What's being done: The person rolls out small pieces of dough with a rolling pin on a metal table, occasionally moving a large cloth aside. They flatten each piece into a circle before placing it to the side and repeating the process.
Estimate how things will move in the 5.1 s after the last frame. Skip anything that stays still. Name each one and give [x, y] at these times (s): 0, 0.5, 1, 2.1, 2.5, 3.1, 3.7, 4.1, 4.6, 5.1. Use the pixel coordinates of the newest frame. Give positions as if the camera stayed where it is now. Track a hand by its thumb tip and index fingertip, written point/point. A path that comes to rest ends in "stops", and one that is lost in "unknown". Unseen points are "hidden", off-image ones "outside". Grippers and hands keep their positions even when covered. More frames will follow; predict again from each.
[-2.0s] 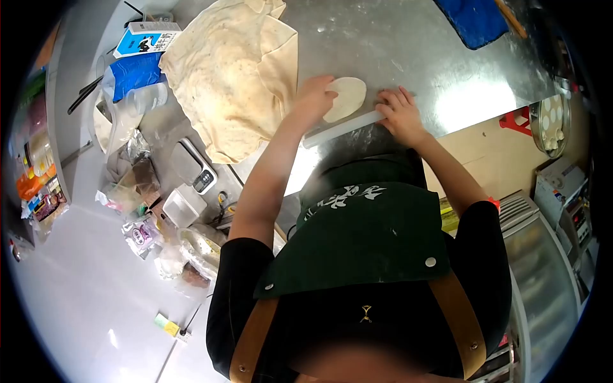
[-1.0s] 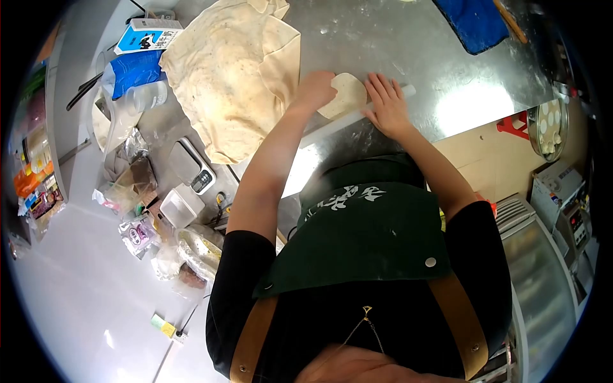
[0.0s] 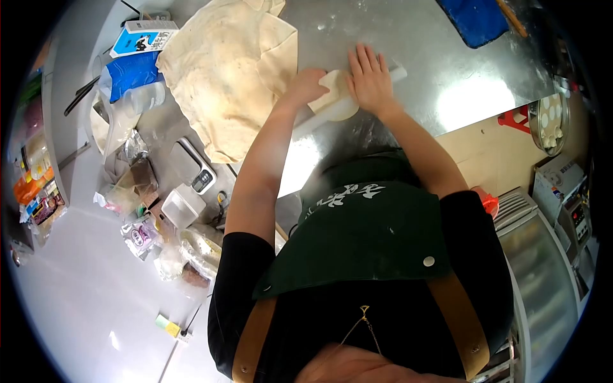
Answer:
white rolling pin: [349, 100] [361, 114] [350, 99] [352, 99] [361, 115] [357, 107] [364, 116] [353, 104] [347, 97] [359, 119]
left hand: [325, 88]/[325, 81] [315, 99]/[324, 89] [325, 88]/[327, 80] [324, 81]/[323, 73] [331, 92]/[326, 84] [321, 87]/[322, 80] [335, 92]/[334, 81] [313, 96]/[317, 86] [322, 86]/[322, 76] [313, 100]/[316, 87]
right hand: [349, 76]/[354, 53] [384, 112]/[380, 98] [352, 77]/[354, 55] [355, 73]/[357, 51] [376, 117]/[372, 100] [360, 86]/[365, 68] [380, 116]/[376, 99] [363, 98]/[361, 82] [342, 70]/[346, 47] [381, 114]/[377, 101]

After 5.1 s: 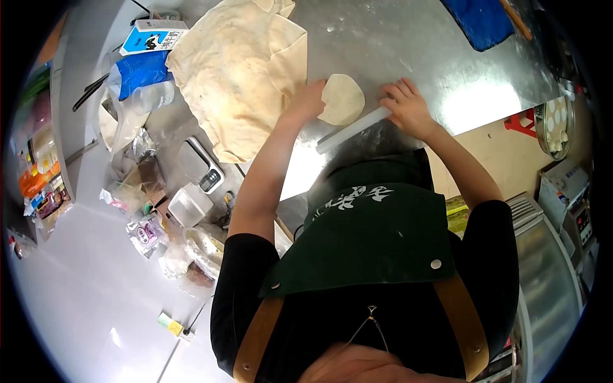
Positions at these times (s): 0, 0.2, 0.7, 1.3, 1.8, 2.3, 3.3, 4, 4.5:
white rolling pin: [368, 121] [362, 108] [358, 105] [363, 107] [359, 99] [370, 122] [377, 128] [365, 104] [380, 128]
thin round dough wrapper: [340, 100] [339, 98] [337, 99] [345, 98] [341, 98] [349, 100] [355, 103] [345, 97] [355, 97]
left hand: [323, 101]/[325, 88] [321, 100]/[325, 88] [330, 91]/[329, 78] [324, 101]/[324, 87] [333, 86]/[334, 78] [330, 98]/[331, 92] [350, 98]/[346, 91] [332, 91]/[332, 84] [342, 97]/[342, 86]
right hand: [390, 116]/[386, 103] [360, 93]/[362, 78] [352, 81]/[355, 57] [373, 98]/[373, 86] [356, 69]/[360, 45] [394, 118]/[391, 105] [396, 128]/[394, 113] [365, 77]/[368, 56] [403, 126]/[399, 112]

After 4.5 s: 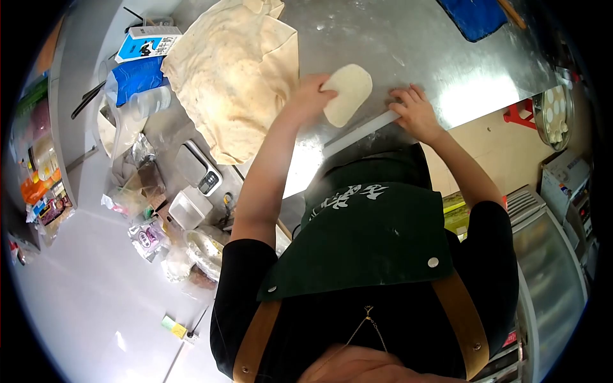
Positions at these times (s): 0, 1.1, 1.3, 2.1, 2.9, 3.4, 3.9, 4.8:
white rolling pin: [374, 124] [368, 123] [369, 115] [367, 102] [363, 103] [365, 105] [357, 99] [369, 117]
thin round dough wrapper: [347, 94] [344, 97] [345, 90] [343, 88] [339, 87] [338, 86] [333, 88] [341, 93]
left hand: [334, 93]/[333, 83] [339, 94]/[337, 87] [327, 94]/[325, 84] [336, 83]/[335, 76] [322, 82]/[325, 80] [330, 82]/[326, 77] [314, 97]/[314, 86] [335, 95]/[329, 92]
right hand: [397, 121]/[392, 107] [384, 124]/[383, 109] [391, 115]/[389, 101] [370, 89]/[371, 67] [366, 82]/[370, 65] [368, 103]/[369, 81] [365, 98]/[364, 84] [388, 117]/[382, 104]

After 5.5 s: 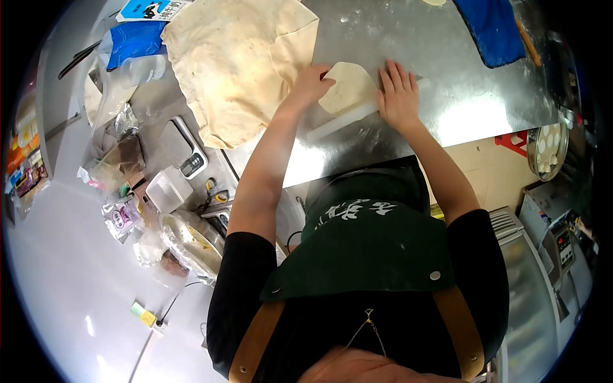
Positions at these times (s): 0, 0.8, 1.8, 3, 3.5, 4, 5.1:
white rolling pin: [367, 109] [400, 126] [378, 111] [371, 104] [384, 114] stops
thin round dough wrapper: [346, 89] [367, 87] [357, 94] [353, 92] [369, 91] [373, 71] outside
blue cloth: [491, 30] [491, 30] [491, 30] [491, 30] [491, 30] [500, 16] [518, 3]
left hand: [333, 82]/[332, 75] [363, 89]/[357, 83] [354, 88]/[348, 81] [341, 89]/[339, 85] [366, 93]/[361, 90] [384, 73]/[381, 69] [412, 51]/[405, 44]
right hand: [378, 89]/[382, 71] [420, 130]/[421, 118] [392, 107]/[395, 86] [381, 82]/[386, 56] [448, 79]/[456, 65] [495, 43]/[494, 40] [540, 37]/[538, 28]

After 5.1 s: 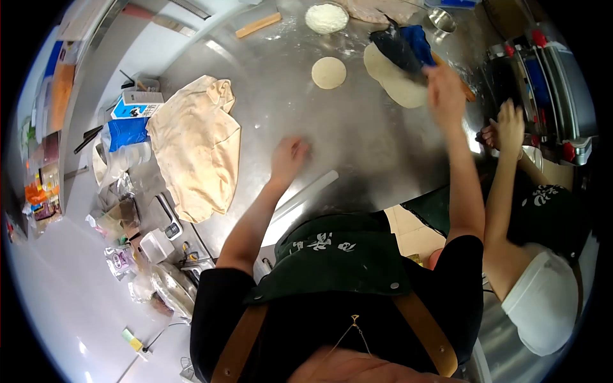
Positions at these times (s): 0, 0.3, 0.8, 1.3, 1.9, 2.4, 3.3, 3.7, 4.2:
white rolling pin: [304, 195] [304, 195] [301, 198] [346, 103] [366, 83] [305, 101] [342, 192] stops
small round dough disc: [329, 73] [329, 73] [329, 73] [329, 73] [336, 69] [264, 117] [291, 131] [281, 102] [296, 229]
blue cloth: [406, 48] [374, 79] stops
left hand: [304, 146]/[300, 141] [257, 212]/[255, 208] [219, 233]/[216, 230] [222, 233]/[220, 230] [237, 230]/[235, 227] [230, 220]/[229, 217] [288, 124]/[285, 116] [274, 99]/[267, 94] [293, 222]/[292, 217]
right hand: [432, 78]/[427, 68] [367, 170]/[368, 155] [291, 207]/[286, 202] [319, 113]/[333, 108] [344, 67]/[351, 71] [272, 109]/[282, 108] [319, 194]/[324, 197] stops

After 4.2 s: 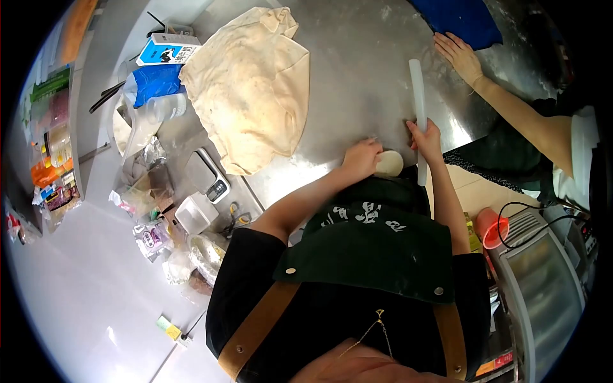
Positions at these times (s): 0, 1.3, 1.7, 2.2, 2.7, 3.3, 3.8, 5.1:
white rolling pin: [421, 123] [380, 108] [380, 111] [389, 124] [376, 115] [372, 115] [380, 126] [386, 142]
small round dough disc: [387, 164] [347, 103] [349, 103] [350, 113] [346, 114] [345, 116] [349, 121] [353, 121]
left hand: [379, 158]/[377, 152] [341, 95]/[335, 92] [344, 97]/[339, 92] [345, 113]/[339, 108] [338, 117]/[333, 114] [342, 105]/[338, 99] [334, 128]/[333, 115] [342, 123]/[338, 113]
right hand: [409, 122]/[413, 127] [370, 90]/[378, 74] [371, 89]/[378, 71] [389, 131]/[386, 117] [362, 101]/[368, 84] [358, 98]/[364, 74] [384, 133]/[381, 119] [394, 145]/[391, 132]

